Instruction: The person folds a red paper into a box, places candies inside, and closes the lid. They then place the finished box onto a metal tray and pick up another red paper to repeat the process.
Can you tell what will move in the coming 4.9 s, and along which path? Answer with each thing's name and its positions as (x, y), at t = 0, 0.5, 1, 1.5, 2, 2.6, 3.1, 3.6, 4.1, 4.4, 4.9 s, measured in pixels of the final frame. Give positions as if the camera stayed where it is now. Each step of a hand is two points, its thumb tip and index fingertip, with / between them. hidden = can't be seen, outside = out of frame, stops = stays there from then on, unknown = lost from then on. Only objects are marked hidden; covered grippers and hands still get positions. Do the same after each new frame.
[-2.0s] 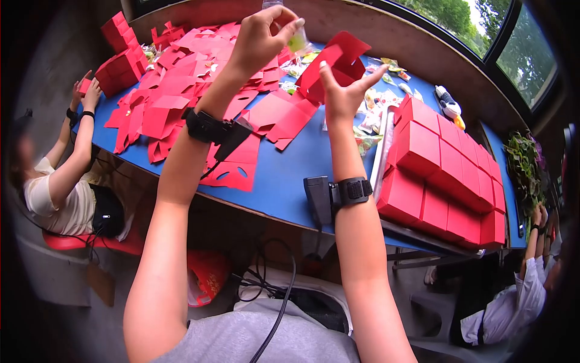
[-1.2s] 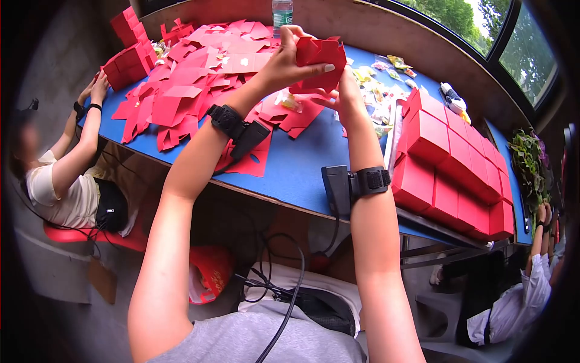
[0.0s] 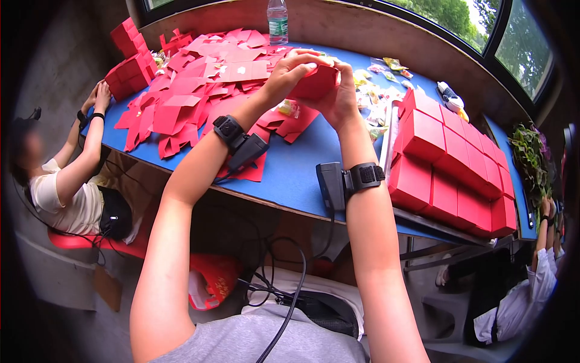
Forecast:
red paper box: (314, 83) (321, 77) (325, 71) (317, 70) (320, 71) (327, 70) (336, 71) (335, 73) (328, 68) (316, 74) (305, 69)
left hand: (310, 65)/(323, 67) (320, 67)/(323, 62) (316, 61)/(322, 56) (305, 54)/(317, 49) (315, 67)/(310, 71) (321, 66)/(313, 56) (324, 76)/(326, 69) (326, 85)/(337, 67) (308, 70)/(304, 59) (296, 72)/(314, 71) (279, 65)/(302, 60)
right hand: (340, 61)/(315, 60) (350, 54)/(319, 56) (351, 54)/(336, 56) (326, 58)/(322, 55) (329, 59)/(330, 60) (330, 61)/(343, 61) (343, 62)/(349, 68) (357, 61)/(343, 62) (344, 66)/(318, 62) (343, 71)/(316, 78) (310, 76)/(331, 55)

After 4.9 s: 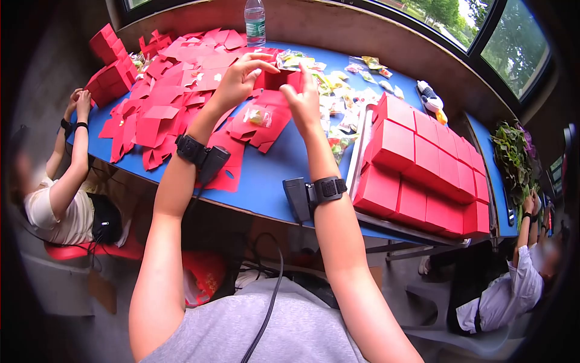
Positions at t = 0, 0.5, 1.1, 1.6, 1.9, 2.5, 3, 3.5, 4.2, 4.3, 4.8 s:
red paper box: (277, 80) (287, 98) (282, 96) (261, 107) (275, 100) (261, 101) (259, 97) (257, 98) (258, 98) (258, 98) (263, 101)
clear packet with green candy: hidden hidden hidden hidden hidden hidden (301, 51) (299, 47) (277, 70) (275, 53) (263, 80)
left hand: (252, 77)/(274, 71) (275, 115)/(296, 82) (280, 122)/(288, 68) (281, 118)/(289, 88) (270, 125)/(278, 87) (286, 55)/(295, 40) (303, 51)/(299, 44) (296, 55)/(299, 46) (275, 81)/(281, 61) (278, 62)/(283, 35) (263, 79)/(261, 73)
right hand: (282, 88)/(305, 63) (307, 75)/(292, 76) (308, 70)/(281, 75) (245, 96)/(252, 66) (261, 115)/(278, 82) (248, 113)/(266, 85) stops

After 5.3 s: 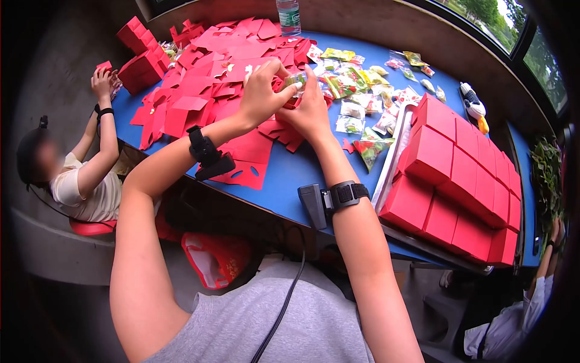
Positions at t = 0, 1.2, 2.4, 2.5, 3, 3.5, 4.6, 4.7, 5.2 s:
red paper box: (285, 93) (291, 96) (290, 93) (292, 97) (287, 96) (282, 97) (277, 109) (276, 109) (273, 104)
clear packet with green candy: (264, 112) (264, 112) (292, 83) (295, 89) (289, 94) hidden hidden hidden hidden
left hand: (295, 85)/(284, 75) (287, 96)/(288, 91) (293, 89)/(291, 69) (295, 91)/(290, 77) (284, 78)/(288, 65) (277, 82)/(277, 62) (271, 99)/(286, 85) (273, 94)/(291, 80) (265, 129)/(285, 91)
right hand: (273, 109)/(310, 64) (271, 112)/(304, 67) (275, 109)/(310, 66) (275, 109)/(311, 66) (274, 114)/(307, 67) (281, 91)/(330, 61) (272, 123)/(285, 88) (272, 123)/(284, 89) (275, 120)/(284, 98)

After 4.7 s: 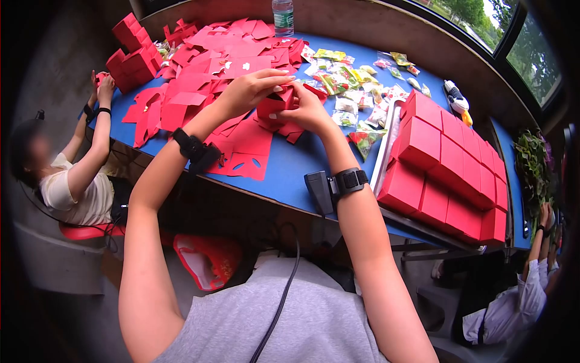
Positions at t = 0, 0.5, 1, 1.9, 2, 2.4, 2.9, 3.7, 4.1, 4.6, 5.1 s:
red paper box: (275, 103) (272, 99) (343, 50) (479, 217) stops
red paper box: (290, 129) (290, 129) (290, 129) (289, 108) (284, 116) (287, 116) (305, 70) (295, 78) (299, 82) (302, 78) (294, 81)
left hand: (275, 88)/(293, 76) (266, 122)/(286, 86) (346, 70)/(371, 13) (421, 135)/(433, 108) (329, 98)/(325, 69) (270, 135)/(268, 95) (308, 70)/(306, 66) (292, 59)/(289, 61) (297, 72)/(293, 51) (295, 67)/(294, 65) (295, 78)/(298, 48)
right hand: (273, 117)/(283, 85) (275, 114)/(283, 94) (295, 72)/(281, 87) (294, 125)/(312, 99) (280, 128)/(299, 89) (292, 115)/(308, 110) (320, 61)/(349, 54) (279, 103)/(304, 71) (281, 98)/(310, 67) (285, 94)/(319, 57) (283, 96)/(304, 57)

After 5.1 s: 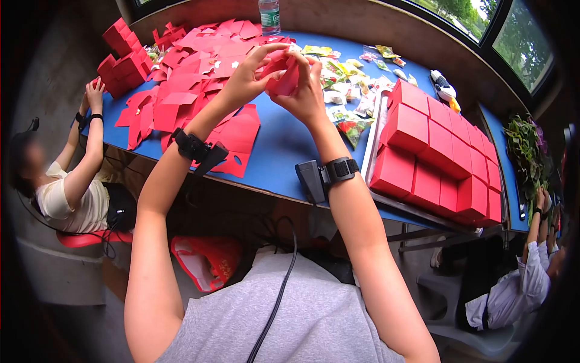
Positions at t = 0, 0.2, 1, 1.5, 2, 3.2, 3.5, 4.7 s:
red paper box: (282, 74) (279, 75) (283, 65) (298, 66) (295, 66) (288, 71) (294, 75) (303, 75)
left hand: (283, 71)/(285, 43) (284, 75)/(283, 41) (269, 47)/(278, 46) (288, 43)/(288, 41) (284, 48)/(287, 47) (275, 51)/(277, 52) (293, 71)/(298, 59) (286, 79)/(298, 74)
right hand: (271, 90)/(290, 51) (271, 93)/(288, 53) (266, 86)/(297, 50) (278, 79)/(310, 50) (282, 83)/(305, 49) (278, 84)/(297, 56) (282, 82)/(304, 57) (330, 62)/(309, 62)

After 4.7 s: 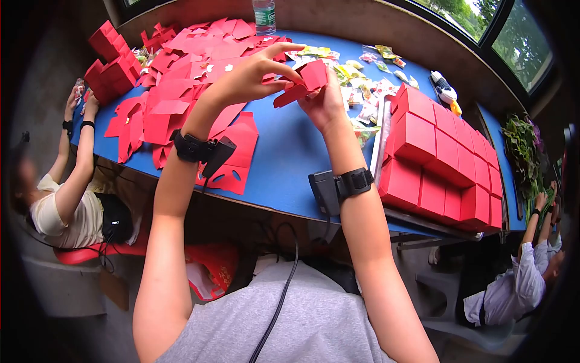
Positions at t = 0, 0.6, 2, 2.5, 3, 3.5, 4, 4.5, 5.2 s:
red paper box: (304, 82) (281, 89) (276, 122) (274, 124) (271, 111) (274, 101) stops
white candy packet: (338, 104) (338, 104) (339, 105) hidden hidden hidden hidden (282, 72) (282, 86)
red and white candy packet: (368, 113) (368, 113) (368, 113) (368, 113) (369, 115) (391, 84) (387, 79) (282, 71) (279, 83)
left hand: (288, 87)/(301, 82) (277, 132)/(286, 73) (337, 111)/(346, 94) (352, 109)/(356, 99) (376, 124)/(369, 109) (377, 92)/(389, 86) (380, 85)/(385, 77) (288, 80)/(277, 66) (272, 87)/(271, 79)
right hand: (333, 66)/(309, 65) (298, 74)/(278, 96) (267, 111)/(270, 97) (263, 112)/(273, 103) (257, 122)/(263, 98) (255, 117)/(277, 73) (260, 109)/(274, 79) (258, 109)/(298, 66) (268, 110)/(282, 77)

